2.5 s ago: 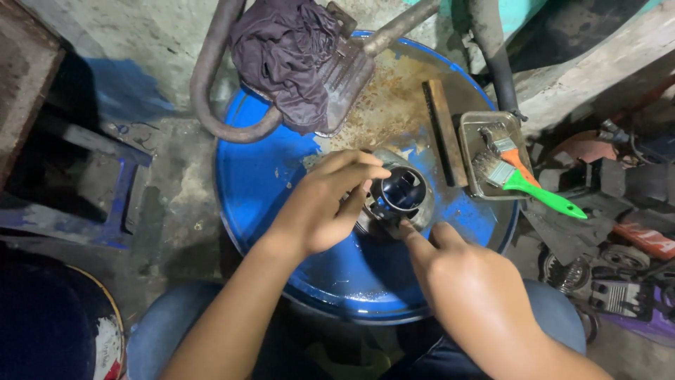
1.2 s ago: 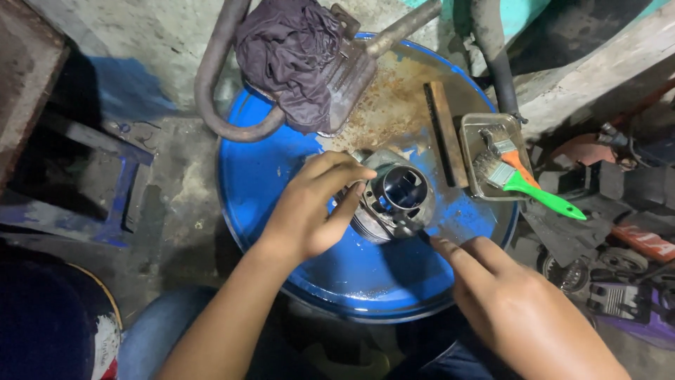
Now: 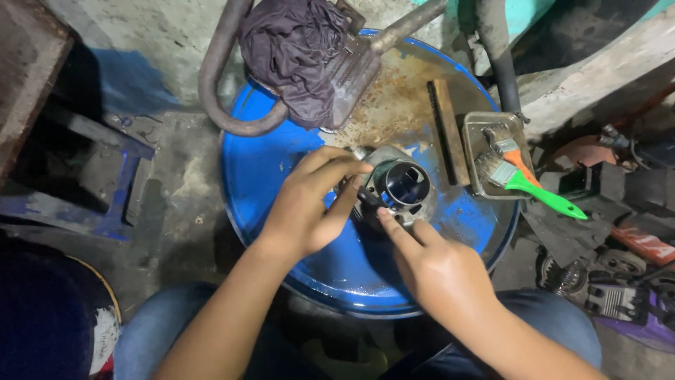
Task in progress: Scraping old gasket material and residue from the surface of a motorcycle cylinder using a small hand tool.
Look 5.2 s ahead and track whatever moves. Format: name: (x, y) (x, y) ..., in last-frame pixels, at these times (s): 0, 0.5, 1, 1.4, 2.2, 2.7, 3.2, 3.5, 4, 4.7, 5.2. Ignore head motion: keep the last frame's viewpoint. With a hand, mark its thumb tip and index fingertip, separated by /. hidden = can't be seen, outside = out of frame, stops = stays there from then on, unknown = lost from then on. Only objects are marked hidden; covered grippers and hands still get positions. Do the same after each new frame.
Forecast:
small black-handled scrubbing brush: (380, 220) (368, 240) (366, 244) (363, 241) (368, 244) (369, 243) (369, 235) (366, 226) (375, 230) (395, 239) (384, 230)
left hand: (357, 181)/(370, 169) (352, 198)/(351, 195) (357, 199)/(355, 199) (357, 189)/(356, 176) (353, 191)/(351, 188) (362, 194)/(358, 195) (347, 168)/(345, 164) (348, 169)/(350, 167) (351, 170)/(352, 167) stops
right hand: (397, 246)/(384, 212) (369, 286)/(360, 227) (343, 299)/(357, 252) (354, 278)/(351, 250) (346, 275)/(363, 255) (352, 276)/(365, 251) (369, 262)/(365, 239) (359, 257)/(359, 232) (372, 263)/(372, 234) (390, 266)/(388, 246) (382, 262)/(386, 245)

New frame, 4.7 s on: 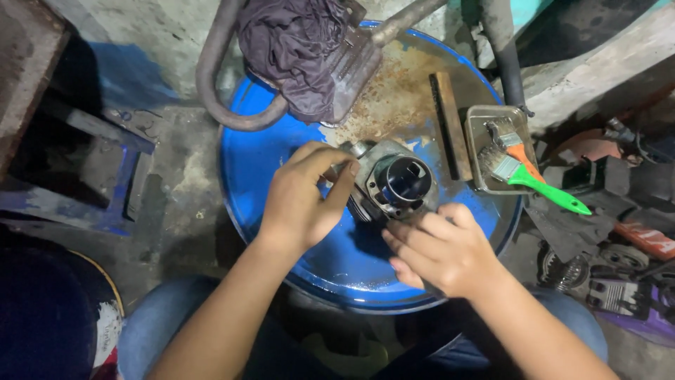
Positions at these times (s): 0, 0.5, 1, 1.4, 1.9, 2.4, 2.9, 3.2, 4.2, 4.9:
small black-handled scrubbing brush: (395, 234) (384, 225) (375, 221) (390, 228) (390, 228) (379, 226) (414, 255) (442, 257) (450, 239) (463, 207)
left hand: (351, 165)/(355, 160) (354, 166)/(356, 162) (357, 168)/(357, 163) (353, 169)/(355, 163) (353, 166)/(356, 163) (356, 169)/(357, 162) (365, 169)/(366, 163) (365, 169)/(365, 164) (364, 168)/(364, 161) (375, 170)/(374, 163)
right hand: (390, 262)/(388, 241) (382, 258)/(386, 240) (375, 249)/(374, 230) (381, 254)/(386, 244) (375, 253)/(379, 244) (376, 250)/(376, 237) (393, 244)/(385, 232) (431, 253)/(422, 254) (439, 239)/(420, 245) (472, 179)/(454, 199)

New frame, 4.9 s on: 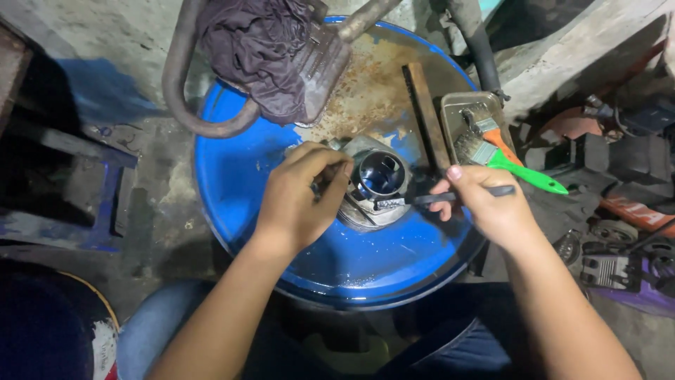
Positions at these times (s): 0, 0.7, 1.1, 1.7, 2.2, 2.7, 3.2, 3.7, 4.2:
small black-handled scrubbing brush: (443, 197) (424, 207) (424, 212) (441, 220) (441, 214) (436, 201) (435, 202) (446, 211) (451, 209)
left hand: (348, 168)/(348, 161) (365, 187)/(398, 178) (369, 189)/(397, 183) (369, 186)/(395, 183) (369, 191)/(394, 186) (367, 192)/(395, 185) (369, 190)/(395, 188) stops
right hand: (450, 169)/(434, 190) (428, 183)/(409, 199) (428, 186)/(406, 207) (442, 194)/(425, 220) (443, 183)/(431, 210) (445, 169)/(432, 194) (438, 174)/(426, 195) (445, 199)/(441, 213) (442, 202)/(438, 212)

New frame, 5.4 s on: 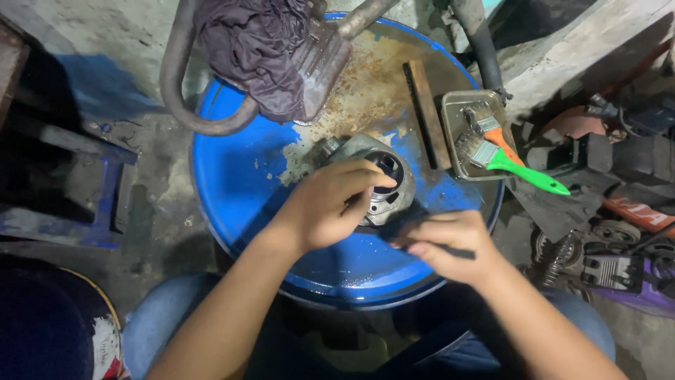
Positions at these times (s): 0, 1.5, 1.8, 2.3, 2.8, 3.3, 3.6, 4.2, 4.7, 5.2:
small black-handled scrubbing brush: (422, 243) (434, 211) (461, 193) (440, 203) (440, 201) (446, 195) (426, 206) (437, 194) (449, 193) (455, 171)
left hand: (367, 186)/(394, 185) (372, 190)/(393, 186) (371, 193)/(392, 187) (364, 189)/(392, 185) (364, 191)/(394, 185) (364, 191)/(394, 187) (365, 188)/(393, 183) (347, 188)/(393, 184) (352, 192)/(393, 187) (353, 191)/(394, 188)
right hand: (402, 243)/(402, 247) (435, 190)/(421, 213) (464, 165)/(447, 190) (445, 190)/(432, 205) (444, 186)/(432, 203) (452, 173)/(445, 183) (425, 191)/(427, 210) (448, 170)/(451, 190) (468, 163)/(455, 178) (478, 153)/(443, 162)

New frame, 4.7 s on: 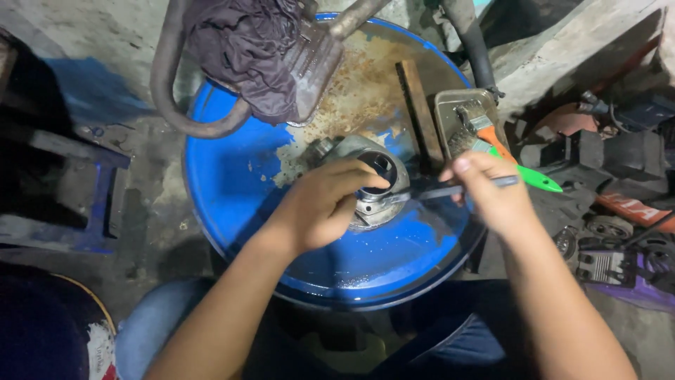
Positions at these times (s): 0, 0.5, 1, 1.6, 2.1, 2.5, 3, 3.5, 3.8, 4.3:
small black-handled scrubbing brush: (443, 192) (448, 170) (428, 211) (423, 208) (421, 209) (404, 235) (386, 256) (364, 243) (350, 228) (353, 230)
left hand: (346, 193)/(387, 187) (347, 192)/(388, 188) (346, 192)/(389, 187) (345, 192)/(388, 188) (318, 159)/(357, 147) (301, 137)/(327, 131) (298, 147)/(324, 137) (301, 153)/(330, 146) (305, 155)/(333, 151) (310, 156)/(339, 153)
right hand: (461, 162)/(449, 177) (471, 152)/(437, 162) (435, 192)/(416, 216) (427, 189)/(415, 203) (429, 187)/(411, 202) (402, 247)/(379, 233) (378, 256)/(364, 234) (362, 259)/(352, 235) (354, 257)/(343, 233) (351, 252)/(346, 228)

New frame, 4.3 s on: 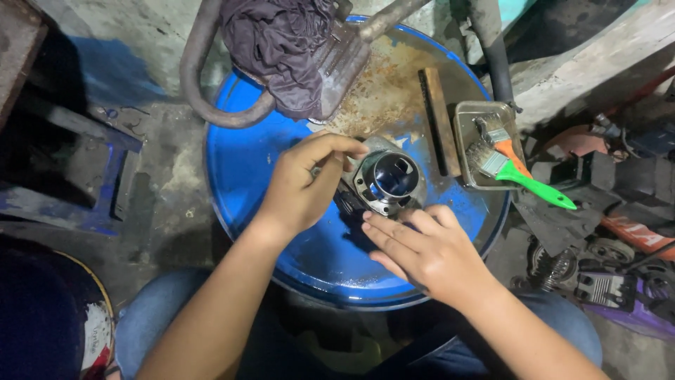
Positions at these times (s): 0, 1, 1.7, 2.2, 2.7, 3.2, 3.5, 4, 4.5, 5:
small black-handled scrubbing brush: (371, 229) (392, 247) (435, 249) (418, 245) (443, 246) (407, 261) (367, 238) (372, 241) (420, 258) (482, 147)
left hand: (337, 152)/(365, 151) (345, 155)/(370, 152) (347, 156)/(371, 151) (344, 155)/(371, 148) (360, 161)/(369, 151) (352, 140)/(366, 173) (351, 143)/(359, 172) (354, 149)/(359, 178) (353, 151)/(366, 153) (343, 147)/(355, 161)
right hand: (368, 250)/(365, 226) (376, 255)/(374, 232) (415, 253)/(398, 238) (398, 241)/(384, 235) (422, 250)/(407, 245) (382, 262)/(375, 249) (356, 247)/(352, 228) (361, 254)/(357, 235) (397, 257)/(389, 247) (485, 152)/(481, 139)

